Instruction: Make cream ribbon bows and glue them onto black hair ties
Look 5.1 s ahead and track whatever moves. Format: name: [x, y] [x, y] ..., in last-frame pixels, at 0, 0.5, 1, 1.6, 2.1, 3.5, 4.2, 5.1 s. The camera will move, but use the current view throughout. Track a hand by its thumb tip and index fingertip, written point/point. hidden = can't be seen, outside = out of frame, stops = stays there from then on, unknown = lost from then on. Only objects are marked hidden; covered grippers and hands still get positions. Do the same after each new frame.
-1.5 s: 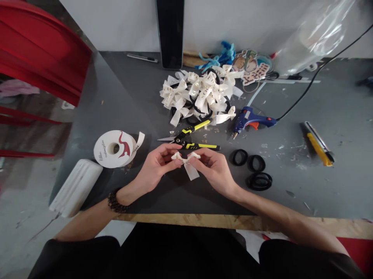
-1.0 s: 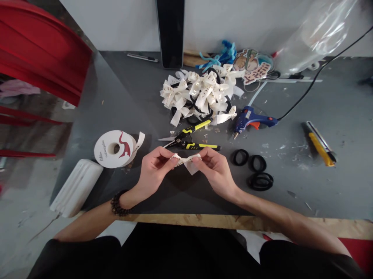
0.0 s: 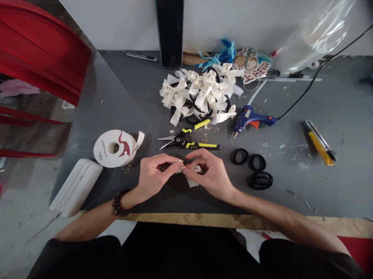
cream ribbon bow: [189, 170] [184, 171] [183, 163] [183, 167] [183, 163] [183, 167] [184, 168] [184, 171]
left hand: [182, 162]/[181, 164] [179, 158]/[180, 158] [185, 166]/[179, 147] [185, 166]/[182, 148] [183, 164]/[178, 144] [184, 165]/[181, 163] [185, 167]/[183, 166] [182, 173]/[180, 171]
right hand: [182, 170]/[186, 161] [182, 173]/[185, 159] [188, 161]/[191, 159] [190, 156]/[190, 156] [186, 162]/[189, 149] [186, 167]/[187, 167] [185, 169]/[190, 172] [188, 175]/[196, 173]

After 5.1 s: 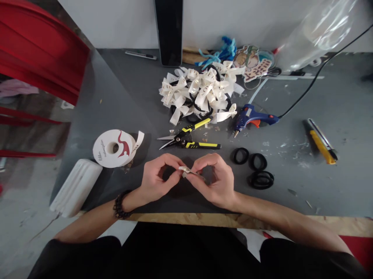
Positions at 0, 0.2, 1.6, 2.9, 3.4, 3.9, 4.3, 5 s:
cream ribbon bow: [185, 170] [183, 171] [187, 177] [189, 165] [188, 164] [192, 163] [201, 152] [197, 158]
left hand: [182, 173]/[180, 171] [181, 175]/[178, 169] [185, 174]/[183, 172] [185, 166]/[186, 165] [183, 165]/[184, 165] [188, 162]/[185, 173] [194, 149]/[192, 149] [194, 160]/[194, 159]
right hand: [189, 175]/[197, 173] [192, 173]/[196, 174] [196, 169]/[186, 169] [189, 169]/[187, 152] [190, 163]/[188, 163] [192, 157]/[194, 162] [201, 150]/[204, 153] [196, 155]/[201, 159]

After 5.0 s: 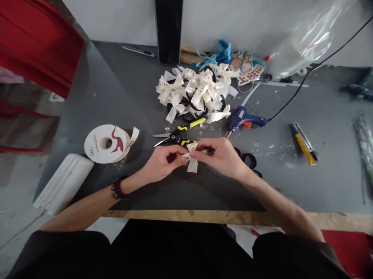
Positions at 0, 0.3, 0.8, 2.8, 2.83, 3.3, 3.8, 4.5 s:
cream ribbon bow: [191, 156] [191, 154] [187, 154] [191, 170] stops
blue hot glue gun: [244, 119] [244, 119] [244, 119] [231, 132] [227, 135] [214, 137] stops
left hand: [188, 157]/[188, 157] [186, 155]/[188, 156] [174, 149]/[178, 146] [182, 173]/[179, 180] [181, 174]/[177, 181] [181, 173]/[172, 180] [182, 173]/[174, 179] [181, 171]/[177, 179]
right hand: [191, 152]/[195, 156] [191, 151]/[194, 154] [190, 154]/[187, 141] [237, 140]/[241, 124] [233, 142]/[236, 128] [222, 146]/[217, 135] [223, 144]/[219, 135] [223, 142]/[225, 134]

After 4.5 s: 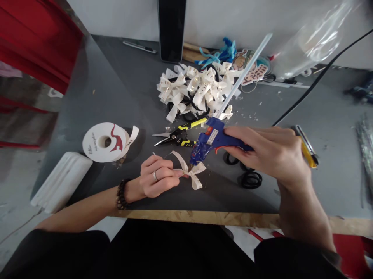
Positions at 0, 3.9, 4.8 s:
cream ribbon bow: [191, 173] [193, 181] [194, 180]
blue hot glue gun: [216, 137] [255, 116] [255, 116]
black hair tie: [231, 157] [193, 165] [195, 168]
left hand: [181, 172]/[176, 180] [181, 181]/[178, 182] [185, 172]/[184, 173]
right hand: [224, 144]/[227, 136] [195, 156]/[189, 157] [200, 156]/[194, 162]

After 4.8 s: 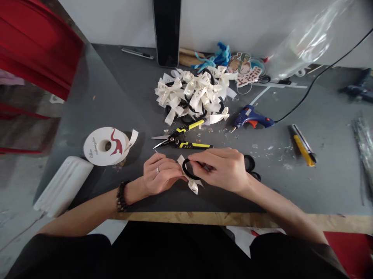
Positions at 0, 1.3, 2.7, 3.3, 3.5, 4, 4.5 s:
cream ribbon bow: [192, 181] [188, 175] [187, 149] [190, 151] [206, 113] hidden hidden
black hair tie: [192, 169] [189, 163] [184, 144] [184, 146] hidden hidden hidden
right hand: [197, 157]/[192, 164] [194, 154]/[191, 159] [190, 151]/[193, 148] [190, 152]/[186, 150] [199, 118]/[196, 108] [159, 26]/[182, 18] [143, 30]/[170, 22]

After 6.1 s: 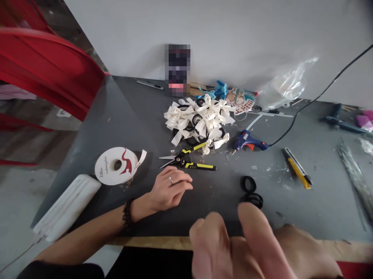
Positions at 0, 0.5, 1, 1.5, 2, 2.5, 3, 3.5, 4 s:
black and yellow scissors: [184, 159] [184, 159] [184, 159] [184, 159] [184, 159] [184, 160] [192, 148] stops
white spool of cream ribbon: [116, 165] [116, 165] [116, 165] [116, 165] [116, 165] [115, 165] [124, 165] [141, 168] [153, 164]
left hand: [185, 183]/[192, 188] [185, 183]/[193, 185] [189, 185]/[194, 184] [189, 186]/[194, 186] [176, 172]/[183, 163] [144, 165]/[142, 154] [158, 164]/[159, 168] [170, 172]/[173, 171] [157, 174]/[174, 162]

